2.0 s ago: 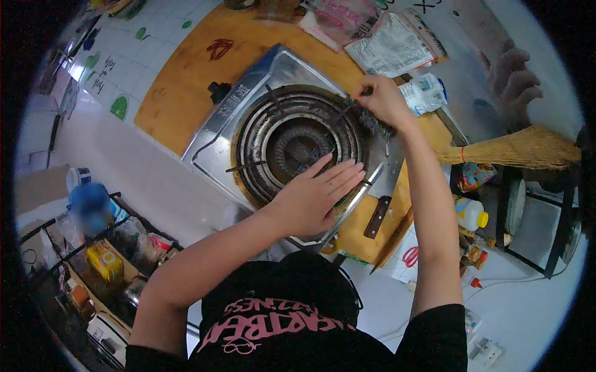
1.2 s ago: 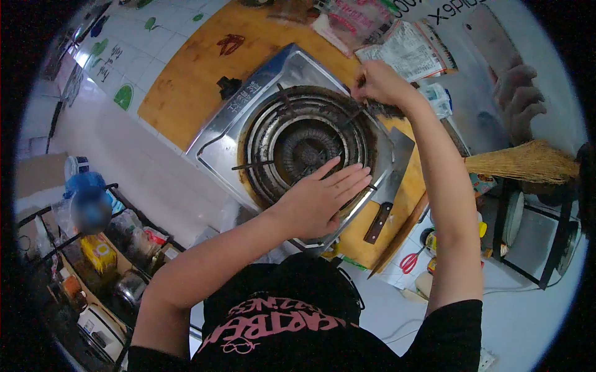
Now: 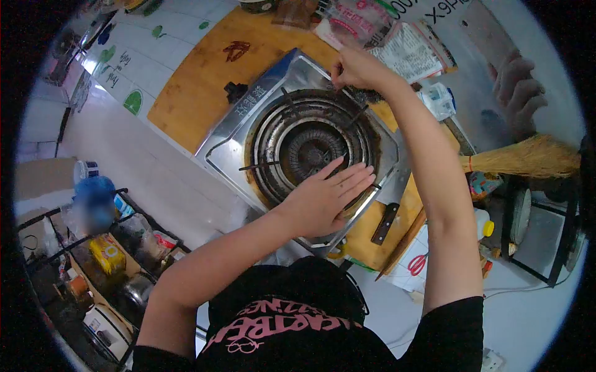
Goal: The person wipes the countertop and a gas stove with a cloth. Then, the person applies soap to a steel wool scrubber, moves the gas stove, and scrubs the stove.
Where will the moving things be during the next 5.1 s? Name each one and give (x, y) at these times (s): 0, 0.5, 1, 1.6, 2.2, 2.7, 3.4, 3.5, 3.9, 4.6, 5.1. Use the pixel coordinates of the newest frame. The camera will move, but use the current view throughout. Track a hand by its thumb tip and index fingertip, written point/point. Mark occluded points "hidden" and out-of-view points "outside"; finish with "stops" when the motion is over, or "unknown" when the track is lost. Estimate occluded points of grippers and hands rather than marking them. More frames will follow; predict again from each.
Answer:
steel wool scrubber: (361, 94) (349, 93) (399, 148) (380, 132) (384, 127) (380, 109) (393, 117) (383, 108) (378, 103) (379, 104) (357, 95)
right hand: (341, 79)/(342, 78) (330, 73)/(331, 71) (385, 125)/(386, 121) (371, 106)/(372, 104) (371, 106)/(372, 101) (361, 96)/(358, 92) (369, 103)/(367, 100) (361, 96)/(359, 93) (354, 91)/(354, 88) (356, 91)/(356, 89) (333, 82)/(333, 78)

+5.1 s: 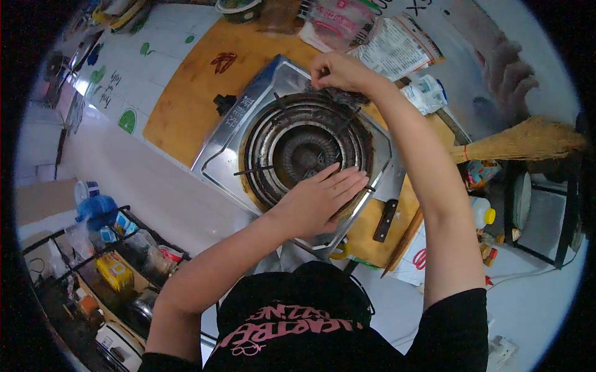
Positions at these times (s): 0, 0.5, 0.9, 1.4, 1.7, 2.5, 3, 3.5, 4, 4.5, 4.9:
steel wool scrubber: (345, 96) (388, 129) (387, 139) (401, 164) (395, 178) (393, 182) (381, 202) (394, 178) (398, 180) (398, 178) (406, 174)
right hand: (319, 85)/(319, 81) (377, 106)/(379, 102) (370, 121)/(359, 115) (392, 147)/(387, 139) (390, 153)/(384, 146) (397, 153)/(395, 144) (389, 175)/(387, 167) (404, 155)/(402, 147) (403, 158)/(404, 154) (403, 151)/(403, 148) (408, 151)/(409, 145)

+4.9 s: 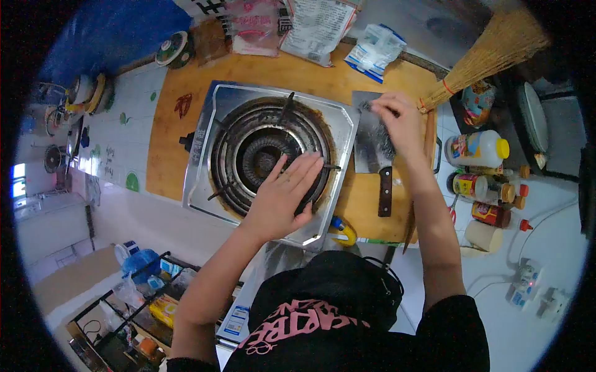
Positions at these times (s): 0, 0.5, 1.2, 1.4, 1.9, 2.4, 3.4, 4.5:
steel wool scrubber: (379, 136) (355, 131) (322, 87) (311, 89) (303, 90) (308, 78) (292, 86) (266, 106)
right hand: (370, 111)/(370, 105) (336, 109)/(338, 107) (293, 86)/(291, 84) (286, 82)/(285, 78) (278, 85)/(278, 77) (284, 84)/(281, 80) (268, 91)/(270, 87) (250, 95)/(251, 88)

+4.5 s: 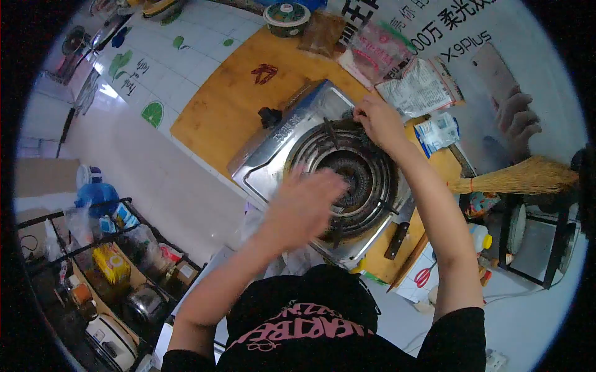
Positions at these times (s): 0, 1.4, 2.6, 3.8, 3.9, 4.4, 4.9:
steel wool scrubber: (365, 136) (346, 111) (350, 114) (382, 128) (375, 119) (385, 131) (376, 114)
left hand: (324, 211)/(342, 182) (286, 161)/(291, 133) stops
right hand: (358, 117)/(361, 112) (340, 87)/(339, 83) (347, 89)/(355, 85) (367, 108)/(369, 106) (360, 100)/(361, 98) (363, 112)/(369, 111) (350, 104)/(356, 101)

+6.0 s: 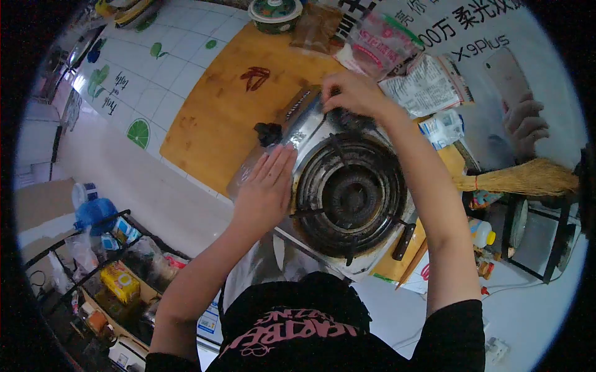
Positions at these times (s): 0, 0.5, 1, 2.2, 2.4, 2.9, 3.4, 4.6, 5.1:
steel wool scrubber: (351, 120) (334, 140) (367, 112) (404, 249) (412, 199) (407, 191) (420, 204) (414, 215) (410, 189)
right hand: (325, 114)/(327, 104) (313, 137)/(312, 127) (344, 104)/(347, 94) (411, 217)/(413, 216) (415, 178)/(415, 181) (413, 168)/(413, 166) (420, 174)/(421, 174) (412, 187)/(410, 187) (413, 164)/(413, 164)

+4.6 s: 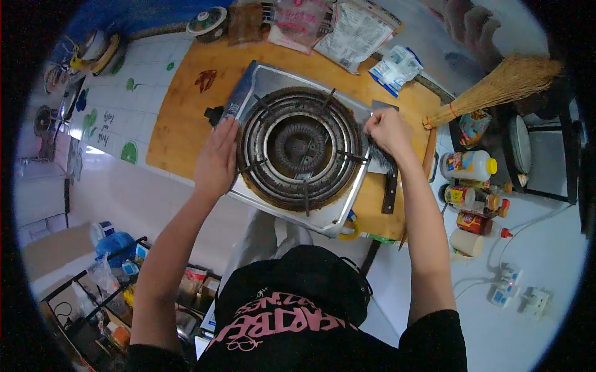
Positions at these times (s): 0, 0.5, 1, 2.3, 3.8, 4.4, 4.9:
steel wool scrubber: (381, 154) (368, 129) (359, 129) (364, 132) (376, 190) (362, 204) (364, 200)
right hand: (366, 125)/(367, 126) (359, 102)/(362, 103) (354, 100)/(354, 94) (361, 116)/(352, 108) (379, 171)/(372, 159) (366, 197)/(358, 186) (366, 194)/(361, 182)

